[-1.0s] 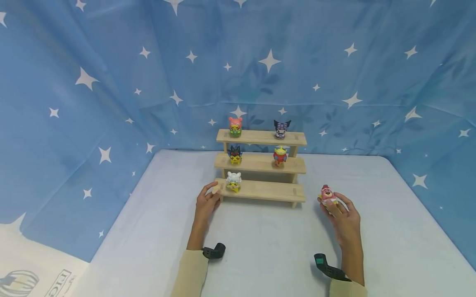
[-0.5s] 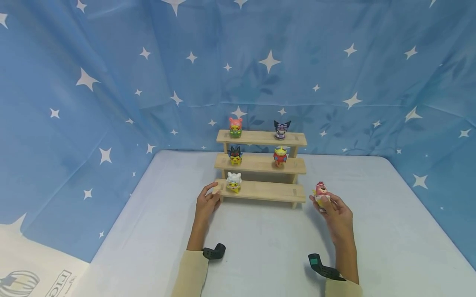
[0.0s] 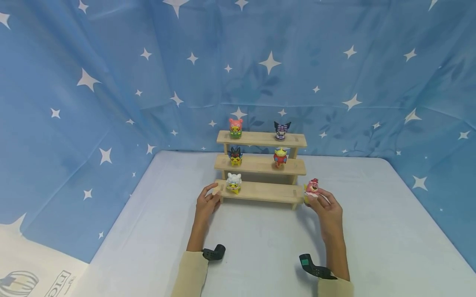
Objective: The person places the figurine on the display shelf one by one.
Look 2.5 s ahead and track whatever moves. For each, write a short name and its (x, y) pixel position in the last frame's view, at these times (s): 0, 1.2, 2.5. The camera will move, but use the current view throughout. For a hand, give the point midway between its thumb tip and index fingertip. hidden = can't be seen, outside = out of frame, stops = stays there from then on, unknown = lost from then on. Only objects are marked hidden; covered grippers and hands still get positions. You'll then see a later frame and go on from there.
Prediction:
pink bear figurine: (312, 191) (285, 188) (281, 184)
right hand: (315, 193) (288, 189) (285, 187)

